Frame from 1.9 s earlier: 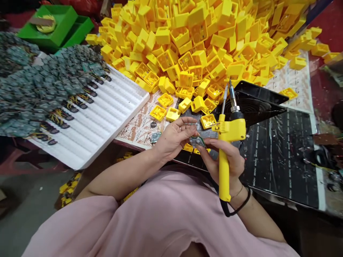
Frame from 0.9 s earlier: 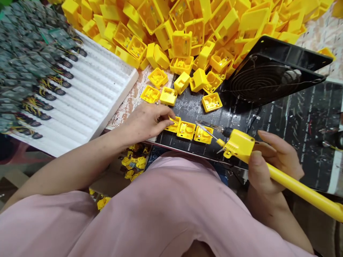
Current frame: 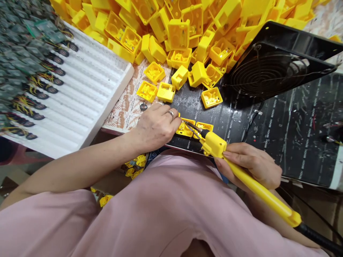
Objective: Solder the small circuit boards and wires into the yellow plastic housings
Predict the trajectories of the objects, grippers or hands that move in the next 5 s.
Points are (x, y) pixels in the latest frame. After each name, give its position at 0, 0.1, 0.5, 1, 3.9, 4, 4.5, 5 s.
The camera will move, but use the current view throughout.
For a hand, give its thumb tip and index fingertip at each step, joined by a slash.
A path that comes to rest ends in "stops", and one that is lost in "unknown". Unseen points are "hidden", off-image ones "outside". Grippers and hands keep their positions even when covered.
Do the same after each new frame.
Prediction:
yellow soldering gun: (225, 157) (225, 157) (222, 158) hidden (211, 122) (214, 114) (214, 102) (217, 98)
yellow plastic housing: (176, 124) hidden hidden hidden (128, 154) hidden hidden hidden
yellow plastic housing: (186, 128) (186, 128) (186, 128) (186, 128) (142, 156) hidden hidden hidden
yellow plastic housing: (204, 130) (204, 130) (204, 130) (204, 130) (190, 130) (188, 134) stops
yellow plastic housing: (212, 98) (212, 98) (212, 98) (212, 98) (212, 98) (212, 98) (205, 114) (202, 111)
yellow plastic housing: (166, 92) (166, 92) (166, 92) (166, 92) (166, 92) (166, 92) (170, 111) (174, 121)
yellow plastic housing: (154, 72) (154, 72) (154, 72) (154, 72) (154, 72) (154, 72) (160, 85) (167, 100)
left hand: (177, 117)/(174, 123) (177, 117)/(174, 123) (179, 116)/(172, 127) (178, 117)/(171, 127) (149, 146)/(154, 144) (154, 113)/(160, 105) (172, 105)/(168, 109) (168, 126)/(178, 118)

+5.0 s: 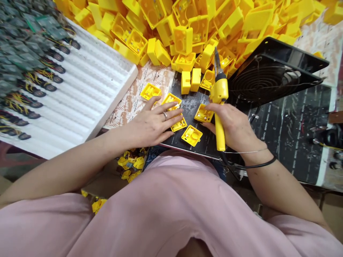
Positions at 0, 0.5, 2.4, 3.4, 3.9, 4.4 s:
yellow soldering gun: (219, 102) (218, 106) (235, 129) (241, 111) (244, 137) (245, 157)
yellow plastic housing: (204, 114) (203, 116) (197, 121) stops
yellow plastic housing: (178, 123) (174, 133) (174, 133) (174, 133) (174, 133) (178, 130)
yellow plastic housing: (171, 102) (172, 104) (181, 114) stops
small wired circuit board: hidden hidden (66, 33) (196, 123) hidden hidden
left hand: (172, 128)/(181, 120) (158, 110)/(171, 118) (66, 23)/(80, 34) (193, 124)/(203, 114) (187, 124)/(186, 126) (167, 132)/(166, 135)
right hand: (204, 121)/(202, 108) (204, 122)/(199, 112) (216, 131)/(221, 114) (203, 121)/(214, 118) unknown

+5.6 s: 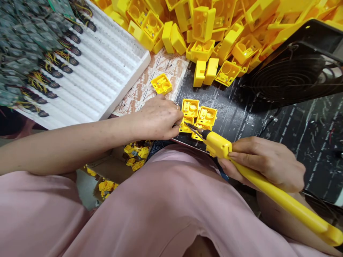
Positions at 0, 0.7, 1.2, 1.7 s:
yellow soldering gun: (233, 157) (238, 158) (242, 154) (228, 154)
left hand: (172, 124)/(168, 128) (172, 124)/(168, 127) (173, 114)/(173, 118) (175, 115)/(174, 119)
right hand: (220, 153)/(228, 163) (224, 153)/(232, 161) (224, 148)/(232, 153) (214, 149)/(223, 157)

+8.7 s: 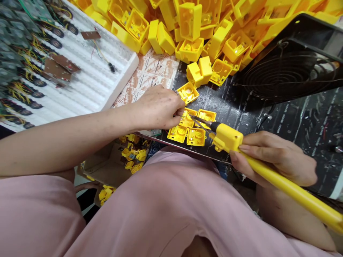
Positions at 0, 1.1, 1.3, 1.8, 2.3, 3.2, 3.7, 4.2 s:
yellow soldering gun: hidden (229, 152) (238, 153) (245, 149) (245, 146) (235, 148) (244, 144) (273, 143)
yellow plastic housing: (188, 93) (188, 93) (188, 93) (188, 93) (188, 93) (188, 93) (188, 93) (179, 102)
left hand: (175, 115)/(173, 117) (175, 115)/(173, 118) (175, 115)/(173, 118) (176, 113)/(172, 118) (178, 108)/(178, 113) (176, 109)/(176, 112) (176, 108)/(176, 110) (179, 84)/(179, 86)

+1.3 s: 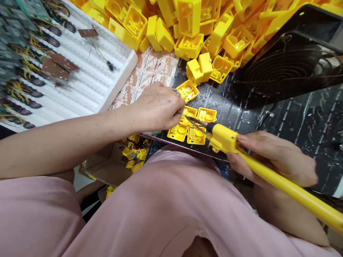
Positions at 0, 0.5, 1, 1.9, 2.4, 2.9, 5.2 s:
yellow soldering gun: (240, 151) (247, 147) (247, 144) (236, 146) (245, 142) (276, 141) (262, 137)
yellow plastic housing: (188, 91) (188, 91) (188, 91) (188, 91) (188, 91) (179, 100) (186, 99)
left hand: (175, 113)/(173, 116) (176, 111)/(172, 116) (178, 106)/(178, 111) (176, 107)/(176, 110) (176, 106)/(176, 108) (178, 81)/(179, 83) unknown
right hand: (227, 150)/(232, 136) (231, 145)/(247, 131) (229, 143)/(251, 128) (220, 145)/(228, 151) (224, 143)/(242, 132) (251, 137)/(282, 126) (246, 134)/(281, 123)

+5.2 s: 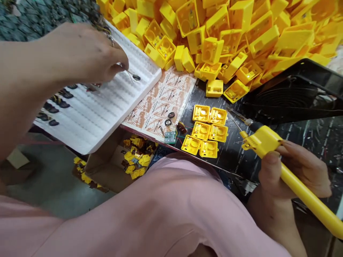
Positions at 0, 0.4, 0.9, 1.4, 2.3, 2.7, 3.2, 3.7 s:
yellow soldering gun: (272, 153) (284, 142) (216, 87) (222, 105) (233, 141) (246, 143) (255, 147) (253, 149)
small wired circuit board: hidden (168, 112) (167, 103) (183, 105) (190, 107) (188, 108) (187, 109) (185, 109)
right hand: (257, 150)/(289, 143) (287, 156)/(295, 120) (203, 102)/(196, 98) unknown

